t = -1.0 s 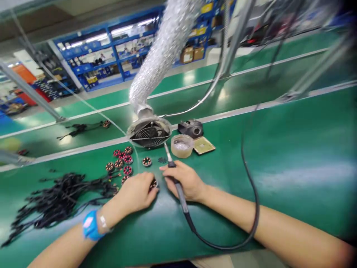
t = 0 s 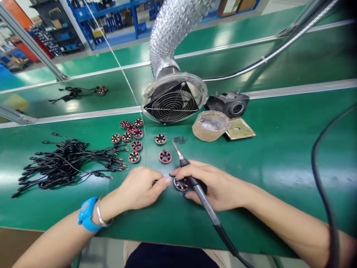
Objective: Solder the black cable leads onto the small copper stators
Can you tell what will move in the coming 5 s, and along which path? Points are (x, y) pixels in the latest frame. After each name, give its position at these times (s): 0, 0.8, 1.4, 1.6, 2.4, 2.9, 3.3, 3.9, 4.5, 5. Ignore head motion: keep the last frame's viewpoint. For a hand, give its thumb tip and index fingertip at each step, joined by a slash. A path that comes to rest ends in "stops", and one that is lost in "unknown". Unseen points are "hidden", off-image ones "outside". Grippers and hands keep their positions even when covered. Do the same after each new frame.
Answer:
soldering iron: (197, 189) (189, 187) (192, 181) (193, 181) (190, 185) (195, 189) hidden hidden (211, 182) (204, 177)
bundled black cable: hidden hidden hidden hidden hidden hidden (72, 172) outside (107, 176) hidden
left hand: (170, 181)/(159, 194) (166, 182)/(160, 189) (167, 175)/(157, 181) (172, 187)/(165, 191) (174, 181)/(162, 186) (172, 181)/(169, 191) (96, 179)/(99, 176) unknown
right hand: (188, 191)/(178, 180) (179, 185)/(174, 180) (175, 183)/(177, 174) (175, 183)/(179, 174) (176, 190)/(175, 179) (179, 189)/(174, 180) unknown

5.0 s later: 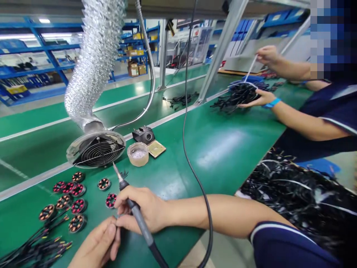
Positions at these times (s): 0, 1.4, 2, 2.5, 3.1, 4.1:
soldering iron: (135, 211) (134, 217) (145, 216) (161, 193) (160, 196) (160, 214)
left hand: (118, 221)/(117, 245) (121, 225)/(122, 234) (117, 223)/(117, 236) stops
right hand: (116, 227)/(116, 213) (122, 215)/(115, 219) (130, 211)/(115, 205) (143, 204)/(138, 209) (143, 205)/(137, 211) (145, 222)/(129, 225)

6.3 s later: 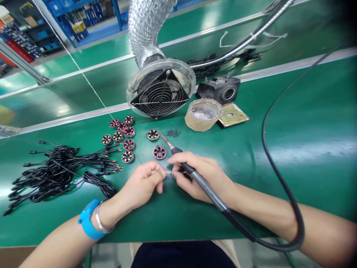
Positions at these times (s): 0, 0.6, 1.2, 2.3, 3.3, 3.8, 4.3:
soldering iron: (200, 180) (259, 174) (259, 183) (261, 190) (204, 193) (211, 200) (209, 188)
left hand: (165, 173)/(164, 179) (167, 173)/(164, 181) (167, 172)/(164, 180) (169, 174)/(164, 181) (168, 175)/(166, 188) (167, 173)/(164, 185) (172, 173)/(164, 184)
right hand: (178, 171)/(170, 164) (214, 174)/(200, 174) (211, 180)/(196, 180) (218, 185)/(199, 182) (180, 173)/(170, 178) (184, 180)/(171, 181) (183, 180)/(176, 177)

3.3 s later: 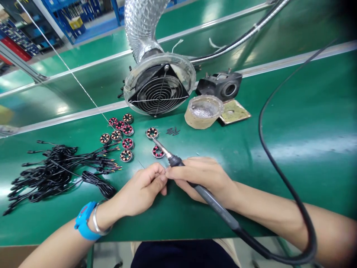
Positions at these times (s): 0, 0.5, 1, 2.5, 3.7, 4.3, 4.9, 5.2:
soldering iron: (204, 193) (210, 200) (209, 187) (258, 193) (228, 144) (194, 178) (195, 180) (193, 186)
copper-wound stator: hidden hidden (177, 172) (177, 169) (177, 169) (175, 170) (179, 175) (184, 183)
left hand: (167, 175)/(165, 187) (166, 173)/(163, 184) (171, 173)/(163, 183) (168, 169)/(161, 177) (169, 170)/(160, 178) (165, 169)/(161, 177) (168, 177)/(168, 183) (170, 185)/(173, 185)
right hand: (179, 173)/(169, 178) (183, 179)/(170, 180) (182, 179)/(175, 176) (215, 185)/(199, 183) (211, 131)/(206, 119) (180, 172)/(173, 169) (179, 178)/(171, 171) (178, 176)/(169, 175)

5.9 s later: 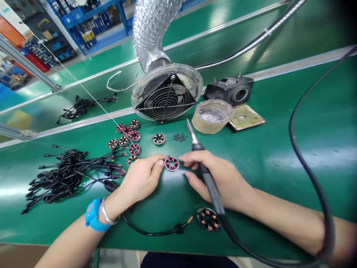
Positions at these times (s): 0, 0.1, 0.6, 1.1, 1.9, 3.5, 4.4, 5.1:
soldering iron: (207, 176) (201, 172) (195, 185) (200, 177) (199, 182) (199, 183) (219, 190) (212, 186)
red-wound stator: (171, 163) (176, 167) (174, 179) (179, 174) (178, 176) (181, 183) (182, 174) (182, 174)
bundled black cable: hidden hidden hidden hidden hidden (78, 186) (96, 194) (100, 193)
left hand: (162, 162)/(168, 158) (166, 165)/(171, 162) (170, 178)/(161, 189) (172, 170)/(162, 179) (179, 189)/(167, 193) (100, 193)/(103, 186) (157, 185)/(157, 186) (182, 176)/(169, 185)
right hand: (190, 174)/(183, 164) (189, 170)/(179, 160) (183, 182)/(172, 173) (181, 179)/(179, 168) (179, 180)/(178, 169) (178, 185)/(176, 170) (187, 180)/(187, 177) (184, 176)/(186, 171)

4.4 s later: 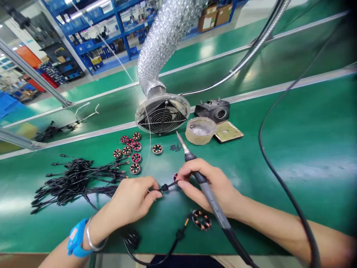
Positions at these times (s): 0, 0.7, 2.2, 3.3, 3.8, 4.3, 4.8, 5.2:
soldering iron: (205, 188) (200, 184) (201, 182) (232, 178) (232, 175) (230, 183) (231, 184) (208, 185)
left hand: (157, 188)/(157, 189) (177, 179)/(167, 188) (171, 181)/(168, 189) (166, 176)/(166, 182) (167, 176)/(166, 182) (168, 176)/(166, 182) stops
right hand: (181, 181)/(180, 177) (179, 178)/(179, 173) (178, 177)/(174, 167) (200, 174)/(188, 165) (202, 173)/(196, 173) (201, 180)/(191, 177) (204, 181)/(193, 176) (183, 172)/(173, 167)

